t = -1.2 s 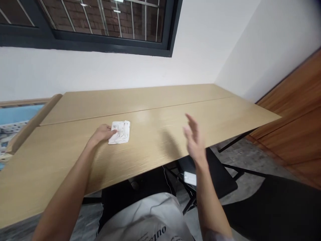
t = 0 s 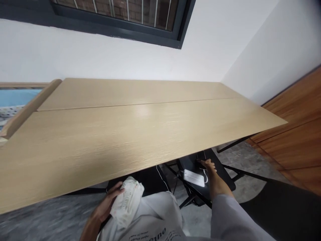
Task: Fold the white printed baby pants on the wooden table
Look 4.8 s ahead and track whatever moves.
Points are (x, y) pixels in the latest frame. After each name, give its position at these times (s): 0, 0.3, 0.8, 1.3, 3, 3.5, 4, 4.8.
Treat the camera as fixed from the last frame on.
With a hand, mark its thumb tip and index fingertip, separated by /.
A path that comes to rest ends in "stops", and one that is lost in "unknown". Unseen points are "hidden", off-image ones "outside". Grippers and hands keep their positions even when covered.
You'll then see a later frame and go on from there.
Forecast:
white printed baby pants: (127, 201) (122, 202) (131, 187) (137, 182) (135, 174) (134, 181) (122, 143) (128, 136)
left hand: (123, 189)/(122, 184) (118, 190)/(117, 186) (125, 179)/(125, 175) (134, 173)/(137, 170) (129, 169)/(129, 166) (115, 199)/(113, 185) (88, 113)/(76, 110) (111, 113)/(106, 111)
right hand: (198, 158)/(205, 160) (199, 154)/(206, 157) (184, 154)/(185, 154) (142, 170)/(141, 168) (142, 169)/(136, 167) (157, 179)/(150, 175) (154, 109)/(150, 107) (141, 108)/(140, 106)

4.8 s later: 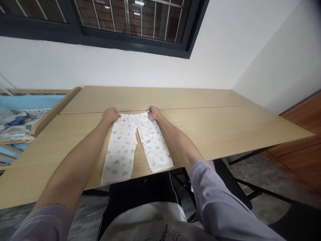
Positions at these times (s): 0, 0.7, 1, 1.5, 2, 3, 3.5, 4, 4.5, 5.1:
white printed baby pants: (136, 139) (137, 139) (136, 139) (131, 142) (124, 151) (118, 144) (120, 149) (121, 149) (118, 147) (118, 136)
left hand: (122, 116)/(117, 115) (180, 161)/(170, 161) (175, 165)/(170, 165) (153, 164)/(146, 178) (113, 179)/(106, 200) (126, 200)/(125, 180) (124, 198)/(126, 179) (125, 196)/(126, 179) (111, 187)/(113, 180) (105, 162)/(112, 153)
right hand: (150, 113)/(148, 111) (148, 114)/(150, 114) (149, 115)/(150, 114) (141, 110)/(140, 105) (119, 116)/(118, 112) (110, 186)/(91, 173) (118, 148)/(108, 140) (120, 127)/(115, 120) (122, 189)/(122, 175) (131, 148)/(125, 148)

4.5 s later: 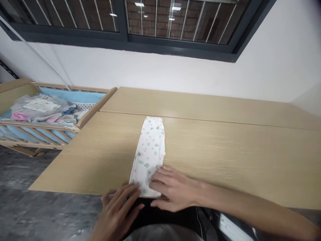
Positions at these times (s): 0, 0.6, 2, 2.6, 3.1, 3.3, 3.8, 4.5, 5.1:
white printed baby pants: (149, 155) (154, 145) (153, 137) (153, 136) (154, 140) (155, 137) (155, 133) stops
left hand: (140, 201)/(142, 193) (138, 172)/(146, 164) (157, 160)/(151, 150) (140, 155)/(147, 151) (143, 152)/(144, 156) (144, 138)/(145, 139) (140, 129)/(143, 127) (155, 140)/(146, 127) (147, 137)/(148, 128)
right hand: (151, 208)/(150, 188) (167, 164)/(161, 162) (149, 135)/(142, 127) (156, 138)/(152, 131) (168, 154)/(163, 152) (167, 139)/(165, 140) (163, 126)/(162, 123) (156, 141)/(157, 126) (162, 137)/(157, 125)

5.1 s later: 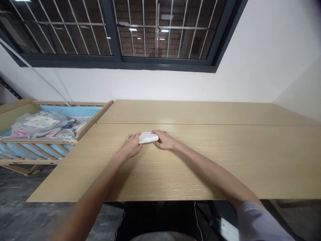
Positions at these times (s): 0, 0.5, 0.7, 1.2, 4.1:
white printed baby pants: (148, 137) (148, 144) (149, 148) (147, 146) hidden
left hand: (142, 144)/(143, 135) (145, 147)/(139, 144) (145, 150)/(141, 151) (163, 172)/(153, 161) unknown
right hand: (155, 143)/(151, 132) (150, 133)/(150, 126) (149, 138)/(148, 132) (142, 161)/(130, 152) unknown

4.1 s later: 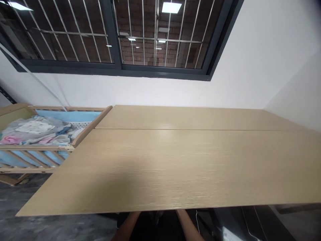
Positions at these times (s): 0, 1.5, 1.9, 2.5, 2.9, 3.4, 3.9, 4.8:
white printed baby pants: hidden hidden (152, 217) (168, 216) (164, 166) (155, 157) (155, 155) (149, 159)

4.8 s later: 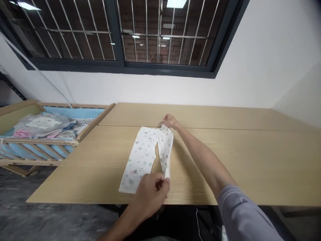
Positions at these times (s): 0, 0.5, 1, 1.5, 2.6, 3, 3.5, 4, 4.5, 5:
white printed baby pants: (149, 155) (141, 162) (140, 163) (140, 156) (140, 161) (141, 157) (144, 165) (146, 164) (146, 150) (148, 146)
left hand: (168, 178)/(166, 194) (131, 185)/(130, 203) (125, 187)/(123, 204) (142, 211)/(139, 190) (142, 207)/(142, 192) (129, 195)/(133, 184) (124, 212)/(137, 207) (126, 201)/(139, 193) (136, 144)/(140, 142) (144, 133)/(142, 133)
right hand: (163, 124)/(164, 120) (144, 127)/(144, 122) (141, 131)/(140, 125) (123, 176)/(117, 161) (142, 136)/(139, 129) (142, 168)/(138, 165) (155, 208)/(148, 203) (157, 205)/(150, 202) (153, 142)/(150, 138) (153, 132)/(152, 130)

